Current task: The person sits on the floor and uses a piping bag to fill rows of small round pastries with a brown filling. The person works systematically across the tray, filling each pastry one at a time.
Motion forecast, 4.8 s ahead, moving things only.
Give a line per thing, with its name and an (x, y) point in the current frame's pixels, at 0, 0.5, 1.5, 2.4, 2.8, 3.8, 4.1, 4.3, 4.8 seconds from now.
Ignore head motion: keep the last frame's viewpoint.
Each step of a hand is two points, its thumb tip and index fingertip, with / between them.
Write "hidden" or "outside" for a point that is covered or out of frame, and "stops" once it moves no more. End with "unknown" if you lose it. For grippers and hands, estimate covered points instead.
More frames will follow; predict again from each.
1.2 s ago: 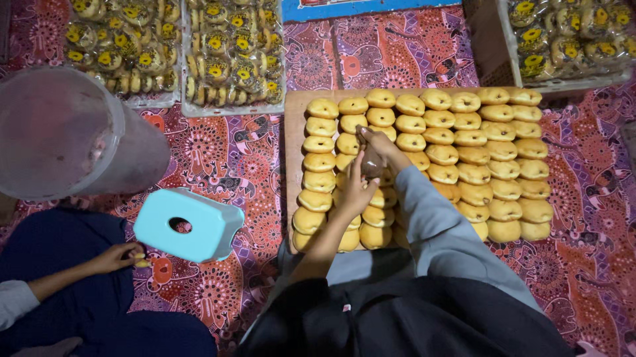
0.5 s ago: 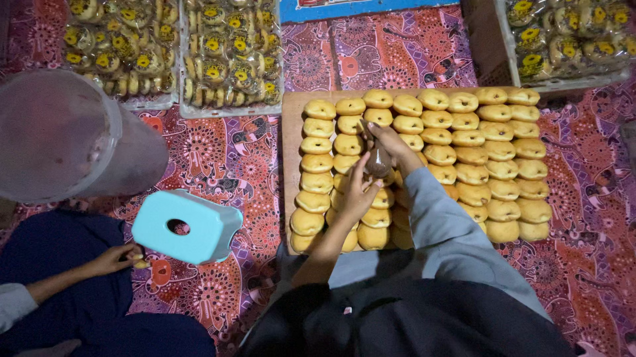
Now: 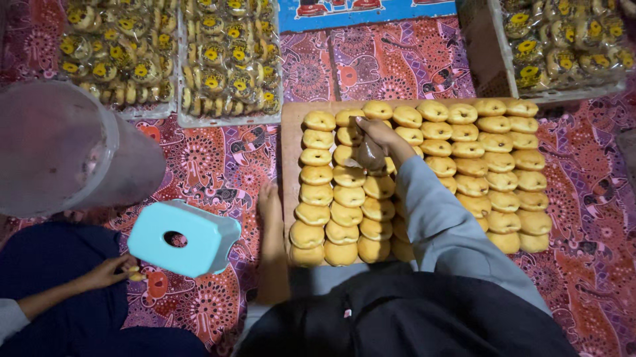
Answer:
piping bag with brown filling: (369, 152) (364, 148) (366, 152) (433, 283) (425, 284) (382, 311) (369, 317) (348, 330) (326, 329)
wooden tray of round pastries: (414, 181) (414, 178) (414, 177) (425, 178) (426, 168) (415, 186) stops
left hand: (275, 187)/(269, 177) (287, 201)/(289, 197) (290, 199)/(295, 197) (300, 197)/(301, 191) (307, 187)/(309, 181) (373, 309)/(377, 283) (382, 347)/(376, 329) outside/(357, 343) (339, 352)/(333, 340)
right hand: (356, 119)/(355, 131) (353, 115)/(361, 127) (366, 119)/(359, 126) (428, 242)/(422, 259) (420, 242)/(413, 258) (382, 286)/(380, 291) (361, 296)/(357, 284) (344, 298)/(341, 292) (317, 306)/(317, 304)

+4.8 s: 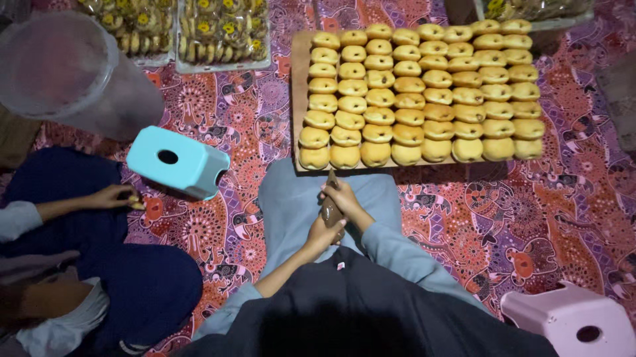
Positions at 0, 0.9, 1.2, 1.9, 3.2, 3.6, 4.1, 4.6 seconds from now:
piping bag with brown filling: (331, 206) (308, 206) (307, 209) (309, 213) (322, 190) (334, 184) (349, 168) (345, 160)
left hand: (343, 222)/(337, 215) (299, 208)/(310, 210) (298, 207)/(310, 208) (302, 214)/(311, 210) (319, 194)/(327, 190) (335, 196)/(330, 188) (354, 202)/(340, 175) (281, 180)/(276, 175)
right hand: (323, 187)/(323, 187) (302, 173)/(303, 178) (307, 171)/(308, 175) (306, 177)/(307, 179) (315, 156)/(315, 155) (330, 167)/(330, 160) (335, 149)/(338, 139) (332, 138)/(337, 135)

